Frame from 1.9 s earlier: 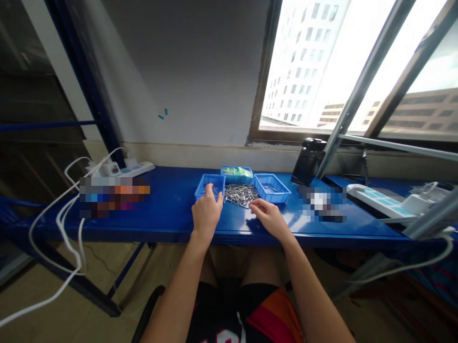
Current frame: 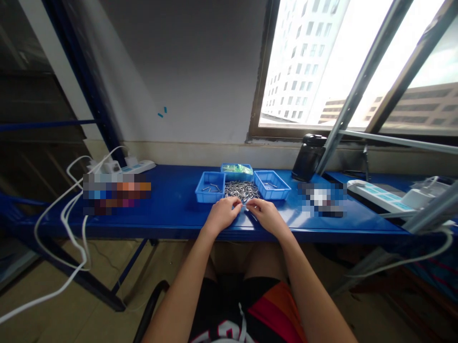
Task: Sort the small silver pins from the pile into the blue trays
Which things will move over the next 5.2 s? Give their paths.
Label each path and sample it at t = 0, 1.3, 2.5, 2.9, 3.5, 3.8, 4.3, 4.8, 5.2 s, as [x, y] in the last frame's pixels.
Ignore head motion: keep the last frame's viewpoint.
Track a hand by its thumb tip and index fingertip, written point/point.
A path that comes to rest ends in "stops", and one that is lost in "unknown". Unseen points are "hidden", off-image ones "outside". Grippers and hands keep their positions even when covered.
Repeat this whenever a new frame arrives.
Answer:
left hand: [241, 206]/[242, 206] [244, 207]/[244, 209] [242, 208]/[242, 210] [243, 209]/[242, 211] [244, 211]/[242, 213] [244, 210]/[243, 211] [166, 190]/[160, 182] [121, 191]/[100, 181] [149, 191]/[143, 179]

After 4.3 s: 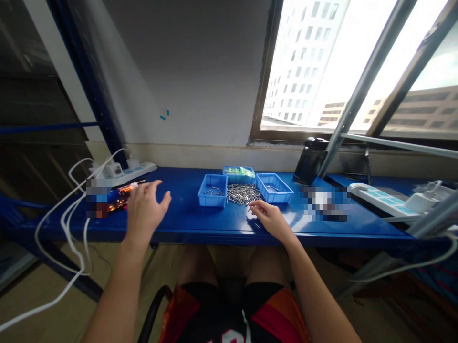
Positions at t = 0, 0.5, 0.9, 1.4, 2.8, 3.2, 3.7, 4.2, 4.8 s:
small silver pin: [250, 206] [250, 206] [249, 208] [249, 208] [244, 213] [243, 213] [239, 214] [244, 215] [241, 212]
left hand: [170, 194]/[164, 185] [124, 194]/[103, 184] [152, 194]/[147, 183] [241, 215]/[241, 213] [243, 218]/[244, 222] [239, 212]/[242, 215] [235, 216]/[239, 217] [238, 218]/[243, 221] [237, 212]/[239, 212]
right hand: [253, 208]/[250, 209] [252, 207]/[250, 209] [253, 207]/[250, 209] [252, 208]/[249, 209] [250, 212]/[244, 212] stops

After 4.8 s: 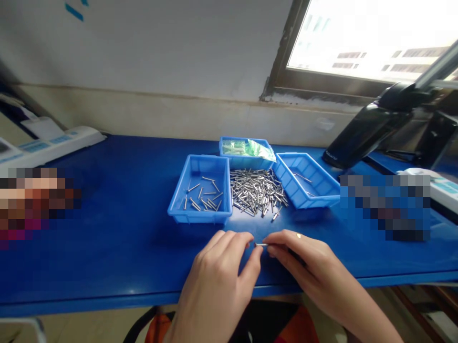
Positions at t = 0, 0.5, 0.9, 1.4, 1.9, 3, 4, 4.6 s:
small silver pin: [261, 245] [255, 241] [259, 237] [260, 242] [265, 248] [256, 241] [263, 242] [273, 232]
left hand: [254, 248]/[256, 244] [252, 250]/[257, 243] [256, 251]/[257, 242] [265, 261]/[266, 241] [273, 274]/[271, 243] [250, 248]/[249, 240] [260, 254]/[257, 245] [270, 242]/[265, 240]
right hand: [272, 249]/[263, 249] [262, 242]/[255, 243] [266, 242]/[258, 242] [262, 243]/[256, 244] [262, 246]/[260, 248] [265, 253]/[262, 250] [272, 252]/[269, 246] [286, 238]/[280, 234]

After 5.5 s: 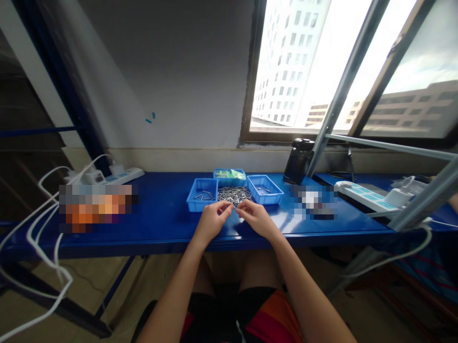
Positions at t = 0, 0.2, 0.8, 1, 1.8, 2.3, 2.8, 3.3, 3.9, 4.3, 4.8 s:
small silver pin: [235, 207] [236, 208] [204, 192] hidden hidden hidden hidden hidden hidden hidden hidden
small silver pin: hidden hidden hidden hidden hidden [220, 203] [222, 206] [232, 209] [234, 211] [234, 210] [237, 207]
left hand: [232, 207]/[234, 207] [233, 211]/[235, 213] [210, 197]/[206, 201] [214, 198]/[211, 200] [224, 211]/[220, 214] [222, 211]/[220, 213] [225, 212]/[223, 214] [229, 212]/[230, 216] [232, 216]/[233, 218] [231, 215]/[231, 217] [235, 208]/[237, 210]

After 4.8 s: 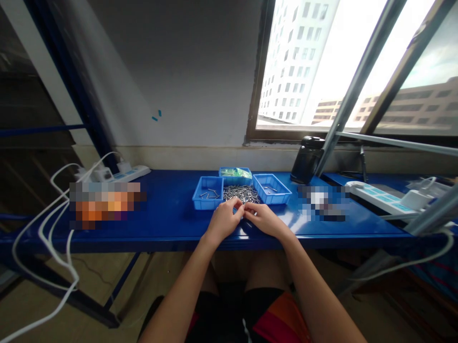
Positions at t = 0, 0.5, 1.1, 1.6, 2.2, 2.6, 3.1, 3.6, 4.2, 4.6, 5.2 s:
left hand: [242, 208]/[243, 210] [242, 210]/[243, 212] [243, 210]/[244, 213] [241, 209]/[242, 212] [248, 215]/[249, 207] [248, 216]/[250, 206] [245, 211]/[244, 209] [242, 211]/[242, 215] [244, 216]/[245, 220] [244, 215]/[244, 220] [245, 215]/[245, 216]

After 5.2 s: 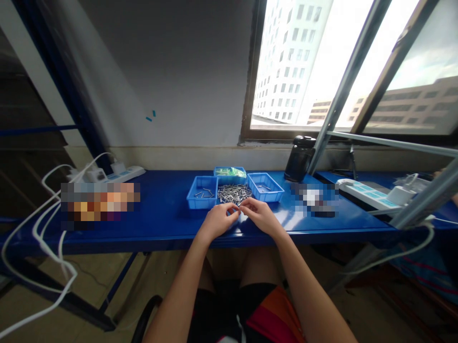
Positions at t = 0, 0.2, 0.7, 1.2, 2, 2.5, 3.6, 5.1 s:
left hand: [239, 213]/[239, 214] [237, 209]/[238, 215] [238, 208]/[238, 218] [236, 207]/[236, 215] [238, 211]/[238, 214] [239, 213]/[237, 216] [236, 209]/[237, 210] [241, 212]/[243, 205]

